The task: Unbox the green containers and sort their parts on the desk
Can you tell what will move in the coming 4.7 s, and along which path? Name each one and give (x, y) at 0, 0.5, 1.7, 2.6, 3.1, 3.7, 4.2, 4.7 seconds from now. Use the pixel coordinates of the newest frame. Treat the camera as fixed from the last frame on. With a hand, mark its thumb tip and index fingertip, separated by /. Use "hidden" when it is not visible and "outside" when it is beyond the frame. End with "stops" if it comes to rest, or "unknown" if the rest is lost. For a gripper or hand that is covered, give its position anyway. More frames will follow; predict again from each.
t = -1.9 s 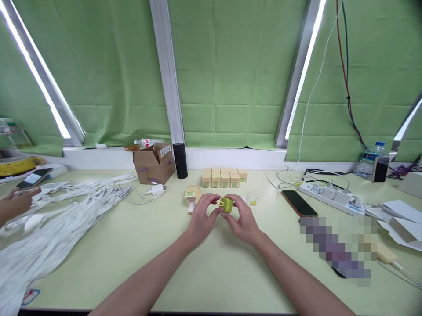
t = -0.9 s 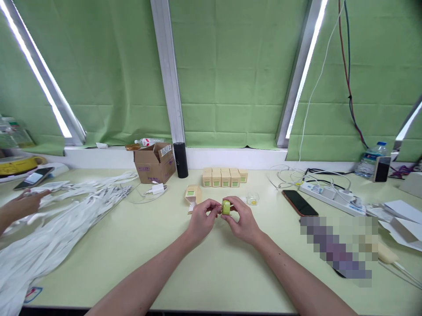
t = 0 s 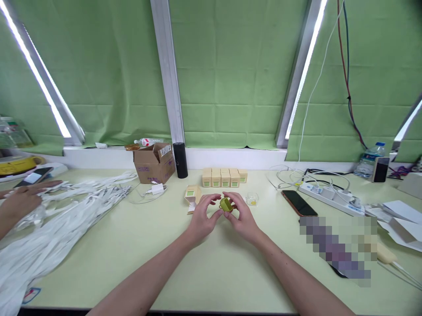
green square lid: (226, 205) (224, 205) (223, 209) (224, 206) (224, 205) (217, 197) stops
small white insert: hidden hidden hidden hidden (227, 208) (239, 202) hidden hidden
left hand: (222, 210)/(222, 198) (221, 211)/(223, 199) (221, 213)/(226, 204) (221, 210)/(223, 201) (221, 210)/(222, 200) (215, 204)/(213, 192) (213, 196)/(210, 199) (209, 191)/(211, 202)
right hand: (226, 212)/(222, 194) (229, 211)/(224, 202) (232, 206)/(225, 210) (231, 206)/(227, 212) (231, 208)/(227, 212) (243, 195)/(239, 196) (231, 200)/(226, 202) (232, 211)/(228, 213)

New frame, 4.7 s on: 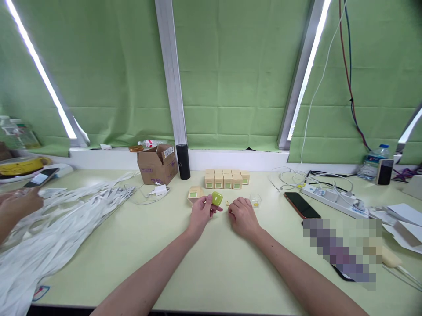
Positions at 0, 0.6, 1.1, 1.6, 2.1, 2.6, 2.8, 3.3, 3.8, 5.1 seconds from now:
green square lid: (217, 199) (221, 203) (224, 210) (227, 209) (216, 199) (217, 201) (217, 200) (217, 200) (215, 200) (213, 199)
left hand: (213, 193)/(214, 203) (216, 195)/(217, 209) (219, 199)/(219, 219) (223, 218)/(235, 206) (211, 205)/(216, 200) (217, 207)/(215, 205) (217, 207)/(215, 205) (215, 207)/(215, 204) (213, 206)/(213, 203) (218, 218)/(220, 221)
right hand: (234, 212)/(231, 214) (229, 213)/(228, 200) (231, 212)/(225, 207) (230, 212)/(230, 215) (235, 212)/(230, 213) (229, 215)/(226, 213) (229, 215)/(225, 212) (228, 214)/(224, 210) (227, 215)/(223, 208) (252, 182)/(247, 175)

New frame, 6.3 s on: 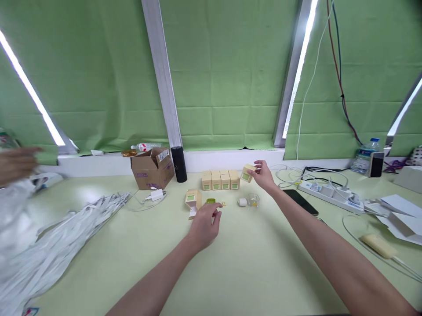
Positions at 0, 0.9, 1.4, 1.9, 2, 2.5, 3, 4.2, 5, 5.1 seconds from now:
small tan carton with green label: (248, 174) (228, 215) (229, 217) (229, 214) (228, 214) (227, 210) (226, 210) (227, 214) (229, 216) (230, 216)
left hand: (218, 213)/(222, 209) (225, 231)/(224, 208) (213, 224)/(219, 205) (223, 226)/(222, 205) (225, 227)/(222, 208) (224, 218)/(223, 208) (224, 216)/(225, 216) (225, 223)/(227, 213) (227, 227)/(227, 213) (228, 228)/(227, 212)
right hand: (247, 171)/(253, 165) (233, 221)/(234, 201) (241, 218)/(237, 200) (233, 228)/(229, 206) (235, 227)/(230, 205) (236, 214)/(235, 198) (237, 219)/(234, 199) (236, 220)/(232, 199) (246, 206)/(244, 192) (248, 201)/(247, 190)

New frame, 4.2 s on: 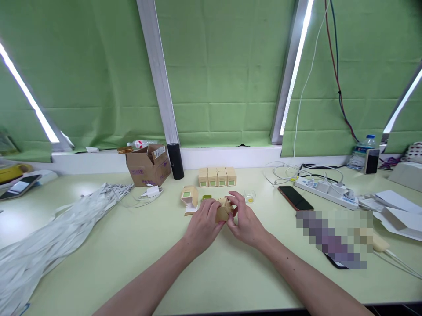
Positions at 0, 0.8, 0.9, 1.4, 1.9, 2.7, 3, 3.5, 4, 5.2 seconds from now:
small tan carton with green label: (222, 210) (224, 212) (225, 212) (225, 214) (224, 216) (219, 209) (219, 211) (218, 208) (213, 197) (219, 199)
clear container with green lid: hidden hidden hidden hidden hidden (224, 207) (226, 207) (229, 207) (233, 202) (222, 228)
left hand: (220, 219)/(222, 209) (223, 223)/(222, 209) (223, 224)/(222, 208) (223, 222)/(224, 203) (224, 223)/(224, 200) (214, 214)/(223, 196) (216, 216)/(228, 200) (213, 214)/(225, 199) (207, 206)/(212, 189) (208, 199)/(213, 194)
right hand: (231, 216)/(227, 194) (241, 202)/(240, 188) (243, 197)/(243, 187) (246, 199)/(237, 191) (238, 208)/(228, 203) (235, 207)/(226, 203) (229, 210)/(226, 209) (230, 201)/(231, 206) (239, 194)/(239, 198) (226, 208)/(221, 204)

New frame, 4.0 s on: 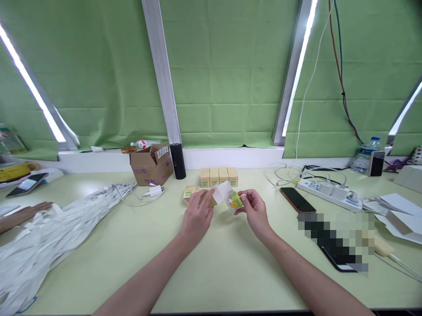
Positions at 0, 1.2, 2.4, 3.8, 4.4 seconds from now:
small tan carton with green label: (214, 197) (221, 200) (225, 197) (226, 196) (227, 195)
clear container with green lid: (235, 202) (223, 229) stops
left hand: (208, 206)/(214, 189) (210, 199)/(215, 194) (219, 211)/(217, 197) (217, 220)/(219, 196) (219, 210)/(214, 198)
right hand: (241, 195)/(241, 198) (227, 208)/(223, 204) (229, 203)/(228, 197) (230, 201)/(230, 197) (232, 201)/(231, 194)

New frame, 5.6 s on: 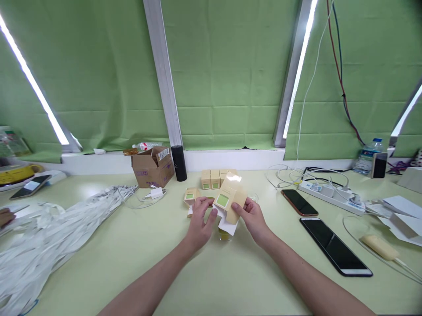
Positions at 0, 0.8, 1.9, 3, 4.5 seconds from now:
small tan carton with green label: (229, 201) (229, 203) (188, 175) (179, 198) (179, 198)
clear container with green lid: (224, 236) (224, 236) (224, 236) (224, 236) (224, 210)
left hand: (216, 208)/(219, 204) (221, 211)/(220, 212) (182, 184)/(181, 189) (173, 199)/(170, 206) (222, 215)/(224, 212)

